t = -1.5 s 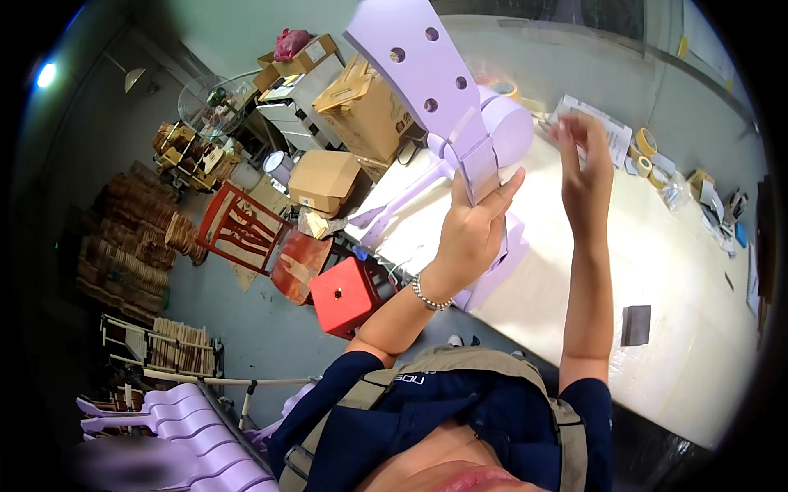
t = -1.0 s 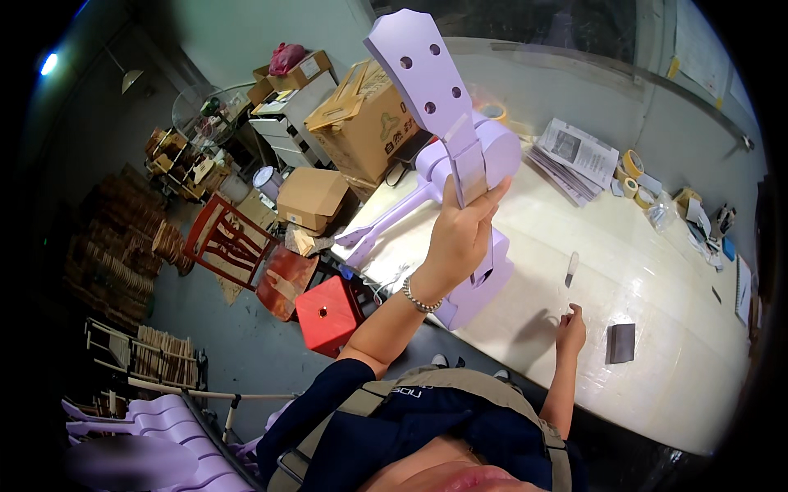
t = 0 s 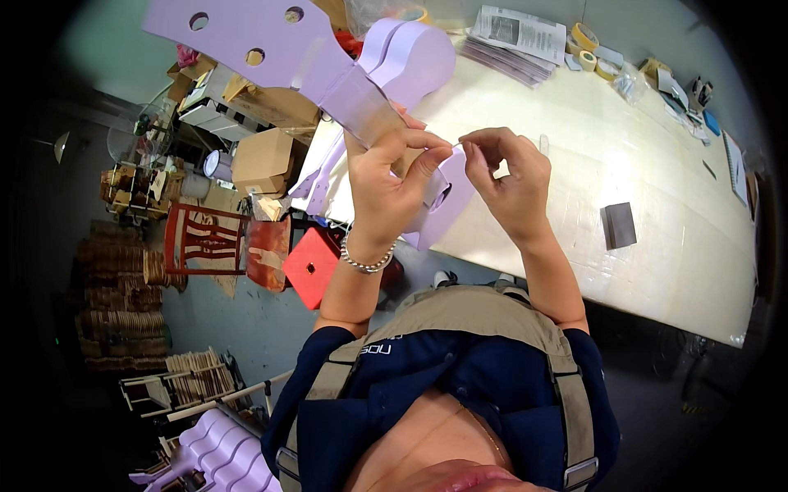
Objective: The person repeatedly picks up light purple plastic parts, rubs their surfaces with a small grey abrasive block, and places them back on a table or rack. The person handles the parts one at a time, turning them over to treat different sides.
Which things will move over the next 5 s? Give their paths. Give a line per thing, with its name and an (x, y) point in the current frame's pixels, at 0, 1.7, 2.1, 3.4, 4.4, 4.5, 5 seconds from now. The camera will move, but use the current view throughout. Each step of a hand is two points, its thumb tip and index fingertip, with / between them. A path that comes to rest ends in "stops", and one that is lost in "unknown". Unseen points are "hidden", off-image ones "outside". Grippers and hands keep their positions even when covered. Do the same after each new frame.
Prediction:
light purple ukulele: (369, 117) (380, 99) (377, 80) (357, 134) (417, 117) (413, 114) (411, 122)
small roll of masking tape: (492, 157) outside (503, 90) (567, 215) stops
left hand: (443, 149)/(430, 146) (440, 142)/(443, 98) (429, 118)/(432, 75) (276, 160)/(233, 167) (367, 169)/(389, 160) (365, 164)/(387, 155) (411, 166)/(429, 174)
right hand: (467, 148)/(470, 142) outside (511, 98)/(508, 82) (563, 215)/(571, 204) (580, 239)/(585, 234) (578, 251)/(583, 247) (520, 345)/(523, 343)

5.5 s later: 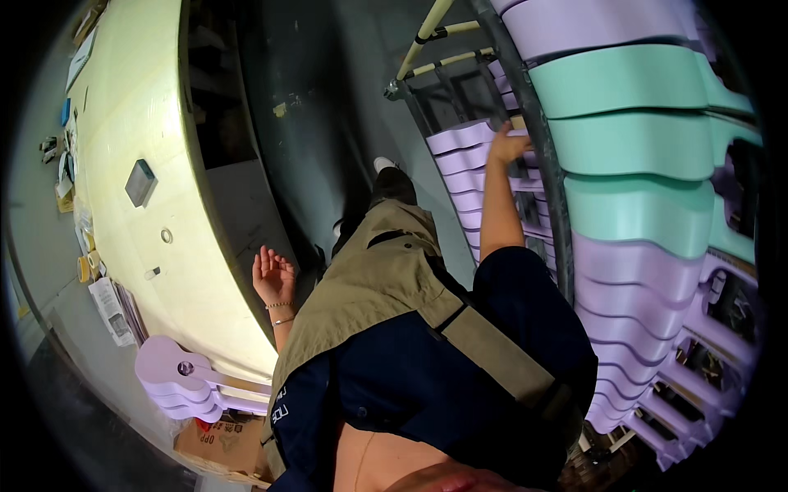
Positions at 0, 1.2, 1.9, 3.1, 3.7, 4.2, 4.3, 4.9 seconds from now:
light purple ukulele: hidden (267, 230) (231, 371) (217, 383) (211, 376) (196, 398) (197, 395) (195, 387)
small roll of masking tape: (166, 236) (166, 236) (166, 236) (166, 236) (168, 262) (177, 382) (177, 381) (143, 352)
left hand: (256, 256)/(263, 247) (312, 199)/(300, 187) (242, 447)/(233, 433) (257, 442)/(249, 430) (224, 417)/(250, 450) (194, 382)/(190, 387) (196, 381)/(194, 385) (202, 393)/(205, 395)
right hand: (505, 121)/(529, 124) (199, 278)/(152, 176) (180, 236)/(194, 248) (148, 268)/(172, 286) (177, 268)/(175, 261) (184, 368)/(179, 371) (185, 368)/(179, 372) (147, 355)/(147, 353)

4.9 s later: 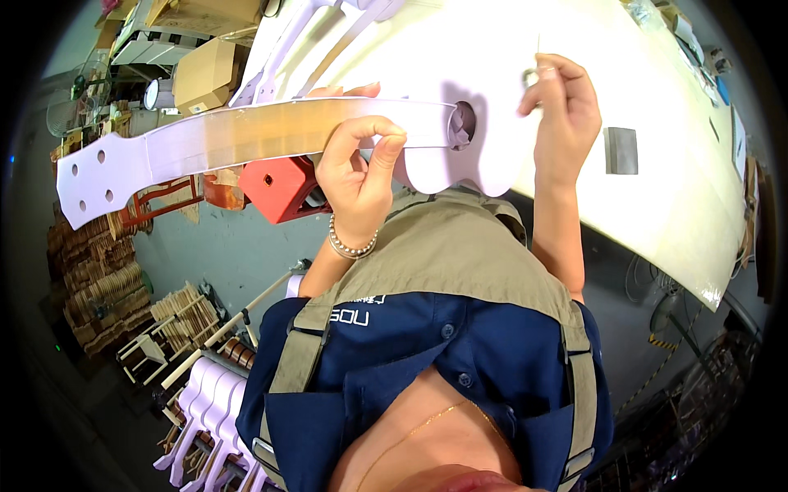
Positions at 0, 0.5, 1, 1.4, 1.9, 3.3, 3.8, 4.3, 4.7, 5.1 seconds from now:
light purple ukulele: (419, 125) (398, 125) (376, 133) (381, 131) (379, 127) (396, 122) (387, 128) (388, 130) (385, 130) (393, 128)
small roll of masking tape: (534, 71) (498, 89) (521, 122) (521, 106) (578, 135) (463, 129) (465, 101) (541, 160) (537, 150) (569, 151)
left hand: (404, 133)/(394, 128) (343, 122)/(316, 90) (304, 146)/(289, 126) (304, 143)/(289, 123) (304, 136)/(286, 116) (419, 144)/(408, 140) (396, 151)/(389, 142) (310, 142)/(293, 118) (308, 147)/(290, 123) (317, 138)/(285, 111)
right hand: (527, 75)/(524, 66) (464, 120)/(470, 113) (501, 124)/(502, 120) (492, 109)/(509, 105) (571, 134)/(580, 125) (446, 130)/(447, 125) (425, 157)/(432, 132) (514, 165)/(514, 163) (494, 162)/(505, 160) (557, 152)/(572, 136)

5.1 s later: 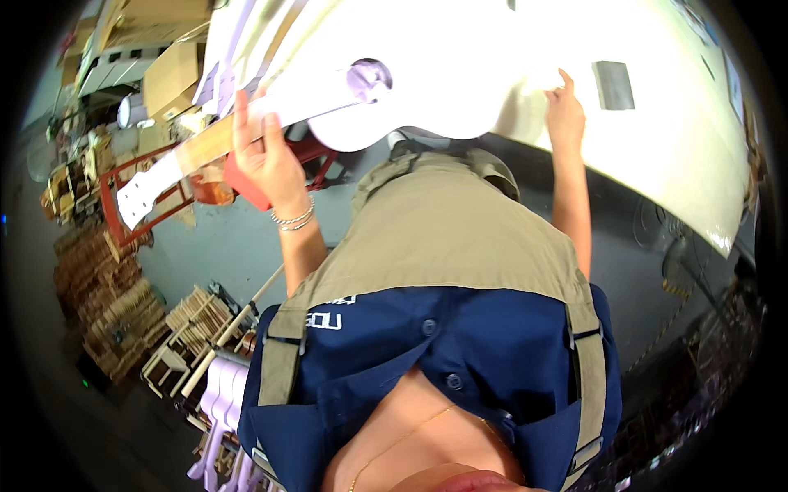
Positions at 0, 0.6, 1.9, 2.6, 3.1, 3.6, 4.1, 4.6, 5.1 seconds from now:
light purple ukulele: (351, 89) (348, 81) (371, 62) (382, 50) (382, 50) (382, 50) (382, 52) (374, 62) (366, 60)
small roll of masking tape: (555, 89) (562, 94) (561, 93) (454, 119) (507, 108) (576, 117) stops
left hand: (272, 115)/(235, 97) (223, 108)/(222, 97) (265, 106)/(290, 87) (436, 131)/(432, 119) (428, 155)/(422, 150) (410, 92)/(399, 85) (346, 89)/(349, 95) (284, 94)/(295, 75) (302, 92)/(223, 62)
right hand: (543, 92)/(557, 73) (515, 74)/(482, 80) (551, 96)/(559, 99) (463, 135)/(464, 127) (513, 96)/(507, 93) (568, 109)/(572, 99) (568, 67)/(561, 58) (580, 67)/(533, 54) (551, 67)/(520, 49)

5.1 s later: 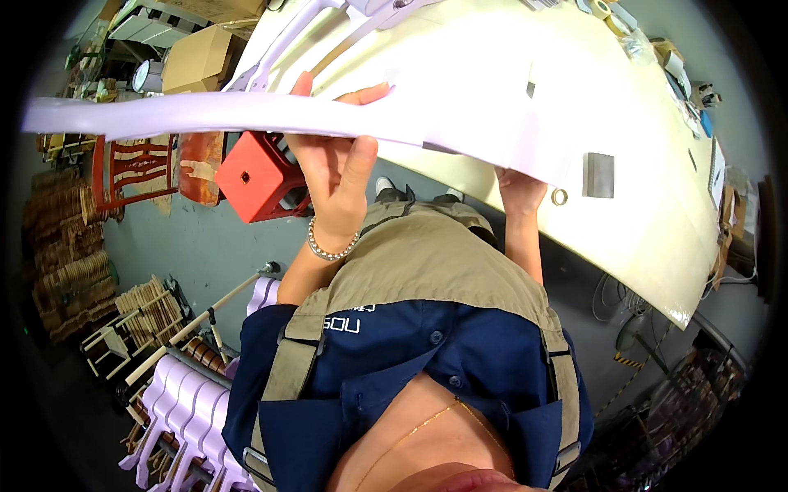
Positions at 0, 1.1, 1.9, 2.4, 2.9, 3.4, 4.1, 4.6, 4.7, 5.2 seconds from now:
light purple ukulele: (431, 127) (496, 107) (629, 170) (625, 166) (640, 202) (667, 203) (677, 177) (637, 173) (643, 187) (656, 175)
small roll of masking tape: (559, 197) (559, 197) (559, 197) (559, 197) (557, 195) (610, 177) (631, 177) (653, 160) (637, 144) (597, 165)
left hand: (370, 134)/(303, 75) (502, 115)/(485, 68) (562, 123)/(566, 96) (565, 119)/(568, 92) (600, 122)/(639, 58) (585, 168)/(612, 142) (585, 149)/(583, 144) (583, 137)/(591, 117) (589, 147)/(608, 119) (585, 157)/(604, 128)
right hand: (551, 154)/(527, 133) (512, 162)/(482, 143) (543, 162)/(558, 151) (549, 159)/(556, 150) (549, 192)/(556, 196) (593, 189)/(607, 187) (636, 172)/(635, 164) (593, 153)/(604, 146) (586, 147)/(592, 140) (542, 129)/(559, 117)

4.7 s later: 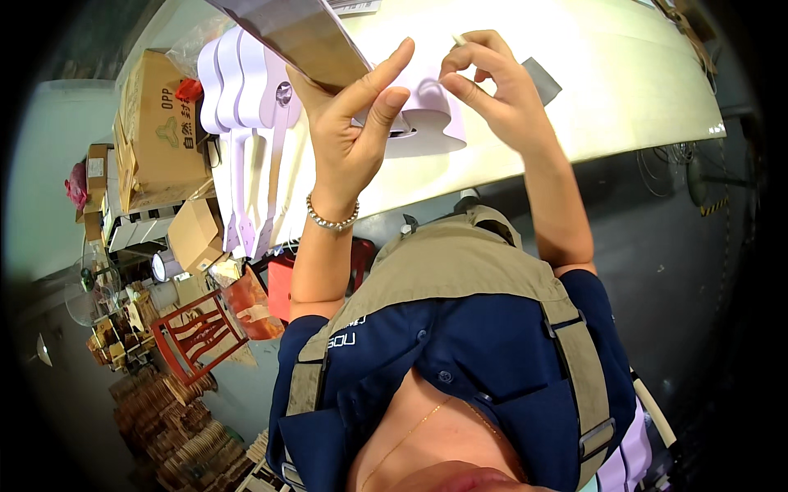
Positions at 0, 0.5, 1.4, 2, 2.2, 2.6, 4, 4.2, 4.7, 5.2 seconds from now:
light purple ukulele: (369, 105) (363, 84) (306, 166) (326, 221) (330, 235) (335, 223) (352, 156) (382, 127) (421, 108) (336, 128)
small roll of masking tape: (461, 42) (488, 84) (507, 120) stops
left hand: (414, 94)/(408, 59) (418, 104)/(414, 68) (233, 208)/(236, 196) (286, 275)/(292, 262) (323, 273)/(329, 263) (302, 269)/(307, 252) (313, 160)/(300, 141) (355, 108)/(353, 94) (438, 63)/(418, 43) (274, 117)/(271, 101)
right hand: (443, 87)/(444, 76) (417, 105)/(420, 84) (467, 123)/(451, 125) (397, 207)/(375, 142) (378, 239)/(338, 167) (386, 184)/(355, 141) (419, 172)/(415, 100) (427, 160)/(436, 94) (455, 141)/(460, 122) (484, 132)/(480, 122)

